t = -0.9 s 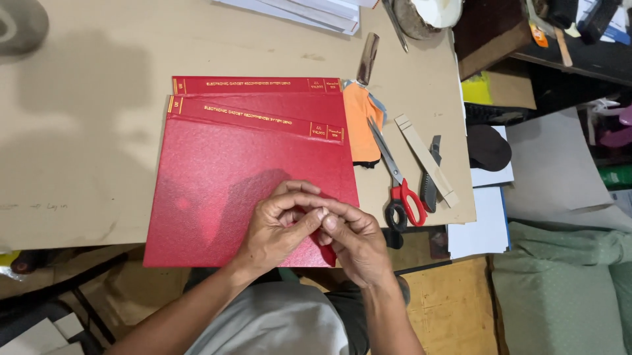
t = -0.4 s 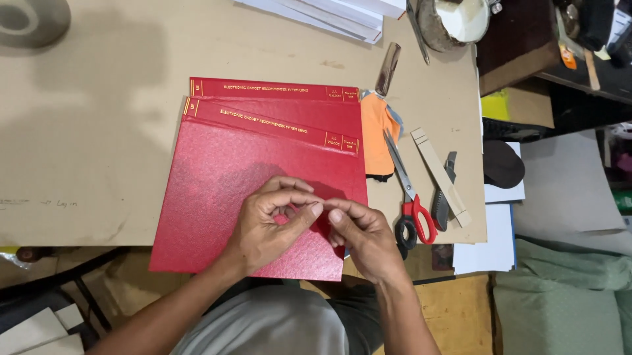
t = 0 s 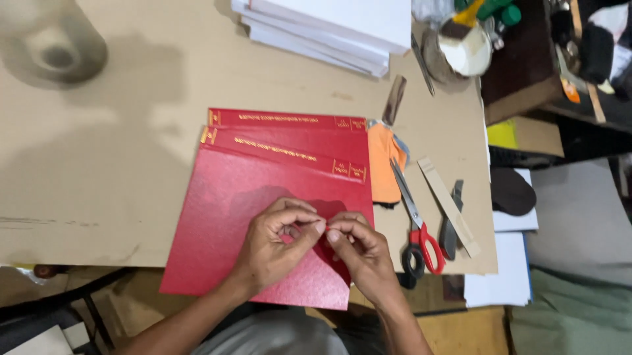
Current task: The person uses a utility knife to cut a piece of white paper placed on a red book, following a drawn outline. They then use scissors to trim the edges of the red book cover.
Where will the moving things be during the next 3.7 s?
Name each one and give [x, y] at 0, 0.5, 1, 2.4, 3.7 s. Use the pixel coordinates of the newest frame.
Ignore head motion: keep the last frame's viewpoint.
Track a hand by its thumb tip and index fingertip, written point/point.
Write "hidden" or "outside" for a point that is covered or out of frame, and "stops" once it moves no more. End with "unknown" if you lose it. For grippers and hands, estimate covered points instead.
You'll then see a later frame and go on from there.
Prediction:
red book cover with gold lettering: [269, 221] [277, 256] [274, 261] stops
left hand: [321, 228]/[324, 223] [282, 233]/[265, 179] [311, 247]/[307, 204] [314, 241]/[306, 197] [316, 239]/[307, 196]
right hand: [331, 235]/[325, 232] [340, 188]/[338, 202] [314, 202]/[314, 210] [314, 198]/[317, 205] [315, 197]/[318, 205]

